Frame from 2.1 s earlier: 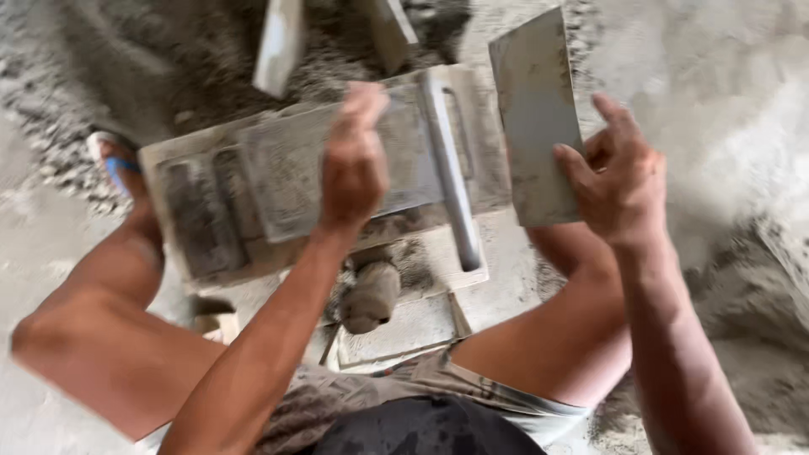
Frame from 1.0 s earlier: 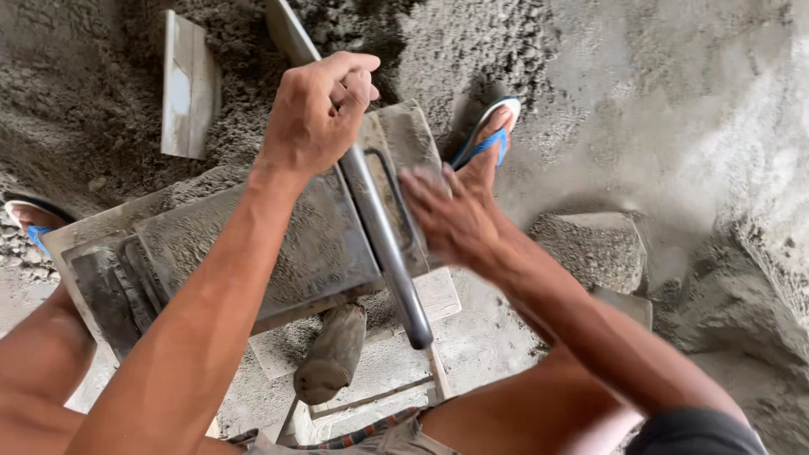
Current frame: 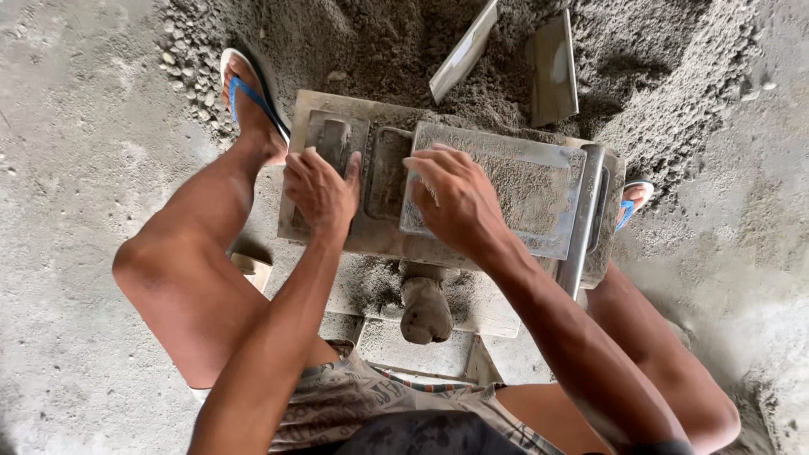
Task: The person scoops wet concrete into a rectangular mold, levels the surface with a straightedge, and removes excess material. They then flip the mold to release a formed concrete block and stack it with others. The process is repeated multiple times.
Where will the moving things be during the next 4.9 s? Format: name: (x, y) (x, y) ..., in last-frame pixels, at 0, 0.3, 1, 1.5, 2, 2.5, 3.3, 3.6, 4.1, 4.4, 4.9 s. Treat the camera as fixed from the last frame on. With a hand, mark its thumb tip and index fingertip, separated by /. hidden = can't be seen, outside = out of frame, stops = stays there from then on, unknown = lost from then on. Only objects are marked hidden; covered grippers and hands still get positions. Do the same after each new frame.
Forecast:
metal pipe: (582, 221) (582, 221) (584, 240) (581, 249) (646, 213) (562, 225) (517, 251) (524, 250) (515, 247) (515, 253) (566, 260)
metal press lid with handle: (329, 167) (321, 174) (527, 192) (520, 191) (518, 205) (489, 193) (503, 196) (506, 198) (505, 191) (503, 197) (498, 196)
left hand: (353, 153)/(313, 153) (346, 159)/(309, 149) (552, 222)/(540, 179) (541, 222)/(540, 175) (539, 227)/(534, 164) (465, 234)/(469, 155) (470, 234)/(473, 157) (471, 234)/(474, 159) (475, 232)/(475, 156) (471, 231)/(473, 156) (475, 189)/(447, 135)
right hand: (421, 183)/(410, 166) (610, 228)/(608, 214) (617, 243)/(594, 242) (620, 251)/(609, 240) (659, 209)/(642, 209) (544, 224)/(551, 215) (519, 214)/(503, 237) (529, 210)/(512, 233) (512, 216)/(502, 241) (518, 214)/(503, 241) (572, 216)/(552, 243)

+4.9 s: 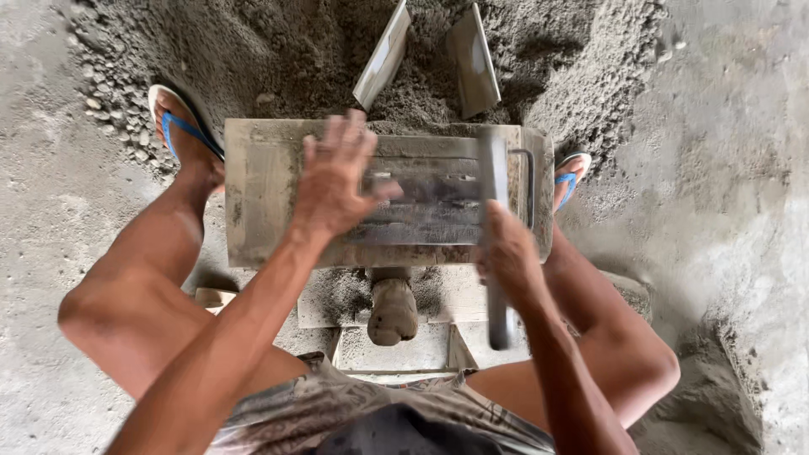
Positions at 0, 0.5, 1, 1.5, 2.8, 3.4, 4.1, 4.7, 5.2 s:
rectangular metal mold with handles: (423, 190) (421, 187) (412, 238) (420, 333) (396, 286) stops
metal pipe: (496, 238) (534, 190) stops
metal press lid with handle: (421, 190) (422, 188) (412, 239) (418, 342) (422, 341) (373, 300) (224, 167) (246, 173) (253, 184)
left hand: (394, 187)/(364, 139) (314, 135)/(314, 144) (352, 145)/(343, 161) (315, 290)/(326, 303) (444, 382)/(438, 336) (400, 320)/(380, 282) (225, 140)/(188, 143) (254, 152)/(215, 152) (307, 248)/(325, 254)
right hand: (490, 196)/(479, 224) (534, 190)/(547, 191) (518, 260)/(507, 257) (508, 291)/(491, 306) (494, 381)/(495, 339) (447, 324)/(431, 288) (286, 173)/(256, 159) (287, 168)/(272, 137) (516, 279)/(496, 254)

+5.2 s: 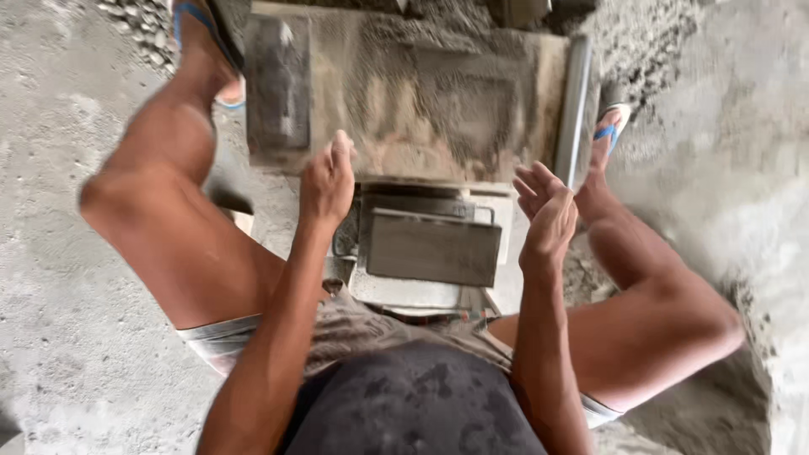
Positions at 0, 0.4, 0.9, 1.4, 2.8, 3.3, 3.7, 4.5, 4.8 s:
freshly molded concrete block: (432, 248) (434, 256) (437, 100) hidden hidden outside outside outside outside
left hand: (337, 132)/(352, 152) (367, 195)/(384, 217) (293, 25)/(351, 42) unknown
right hand: (554, 188)/(531, 168) (493, 248)/(483, 244) (531, 66)/(519, 77) unknown

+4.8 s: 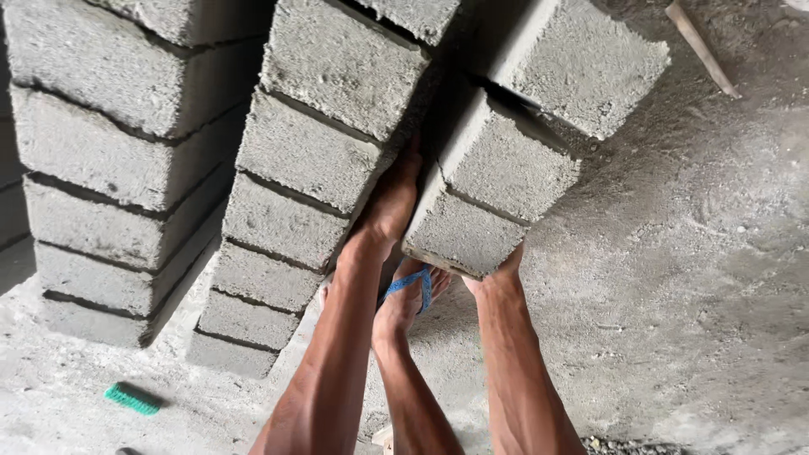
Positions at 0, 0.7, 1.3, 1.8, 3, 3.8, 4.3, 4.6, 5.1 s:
freshly molded concrete block: (465, 231) (478, 210) (478, 210) (478, 210) hidden hidden hidden hidden hidden
black rectangular base plate: (442, 263) (432, 271) outside outside outside outside outside stops
left hand: (415, 154)/(418, 132) (397, 252)/(398, 211) unknown
right hand: (506, 210)/(478, 195) (460, 267)/(447, 241) unknown

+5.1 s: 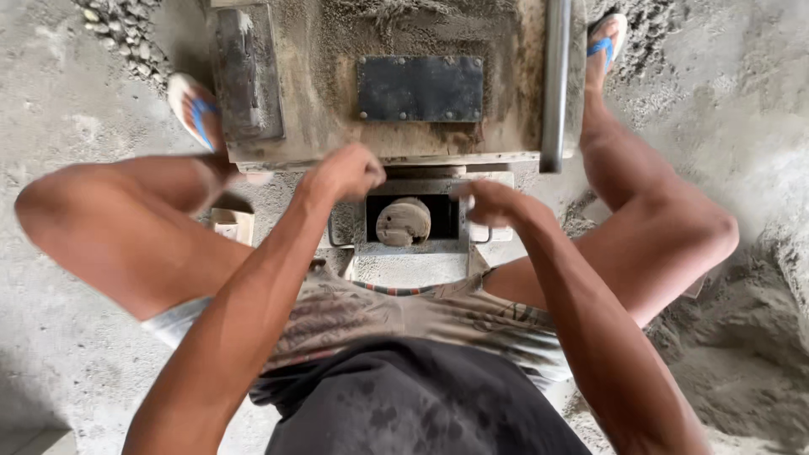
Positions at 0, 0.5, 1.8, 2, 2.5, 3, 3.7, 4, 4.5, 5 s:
rectangular metal mold with handles: (411, 219) (415, 223) (429, 69) stops
left hand: (372, 181)/(370, 185) (343, 199)/(340, 204) outside outside outside outside outside outside outside outside
right hand: (472, 212)/(455, 200) (487, 216)/(489, 212) outside/(559, 0) outside outside outside outside outside outside outside

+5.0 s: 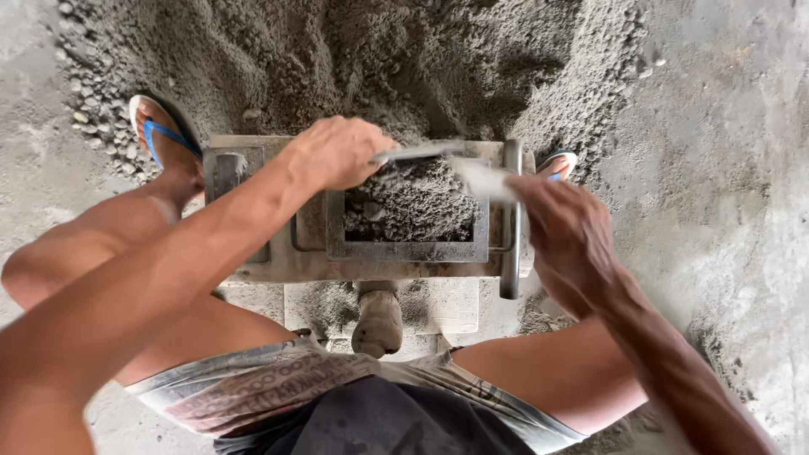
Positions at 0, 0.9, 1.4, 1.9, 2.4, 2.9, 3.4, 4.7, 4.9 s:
flat scooping paddle: (407, 154) (360, 171) (414, 194) (323, 137) (355, 154) (395, 153) (274, 206) (362, 99) (362, 99)
flat scooping paddle: (484, 179) (466, 168) (415, 258) (387, 136) (413, 162) (433, 294) (533, 244) (407, 109) (407, 109)
wooden tamper block: hidden hidden hidden hidden hidden hidden hidden (148, 355) (137, 367)
left hand: (373, 160)/(377, 163) (369, 229)/(350, 207) (378, 191)/(410, 186) (327, 158)/(313, 139) (349, 212)/(340, 176) (361, 181)/(391, 161) (278, 225)/(272, 202) (110, 279)/(113, 261) (190, 335)/(159, 325)
right hand: (521, 197)/(499, 200) (485, 198)/(466, 183) (443, 248)/(443, 253) (428, 148)/(417, 132) (465, 178)/(435, 169) (487, 263)/(453, 257) (544, 246)/(538, 254) (44, 226)/(90, 227) (84, 328)/(84, 324)

